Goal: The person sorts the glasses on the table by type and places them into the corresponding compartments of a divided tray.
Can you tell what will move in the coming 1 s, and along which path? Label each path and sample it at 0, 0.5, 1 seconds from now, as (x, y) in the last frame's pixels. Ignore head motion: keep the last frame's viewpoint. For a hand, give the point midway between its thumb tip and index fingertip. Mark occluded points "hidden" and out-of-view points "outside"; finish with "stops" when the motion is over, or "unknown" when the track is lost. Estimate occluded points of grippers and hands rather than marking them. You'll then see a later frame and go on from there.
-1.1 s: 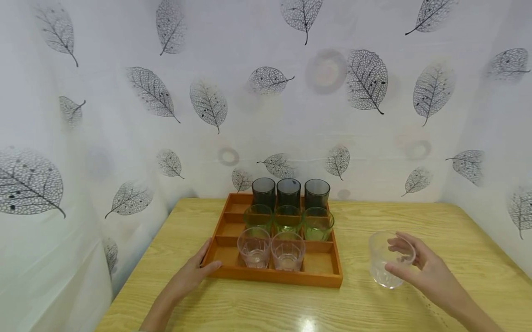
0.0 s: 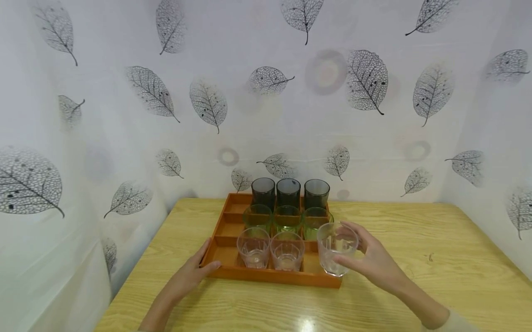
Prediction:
clear faceted glass: (337, 249) (324, 246) hidden
right hand: (336, 238) (324, 238) unknown

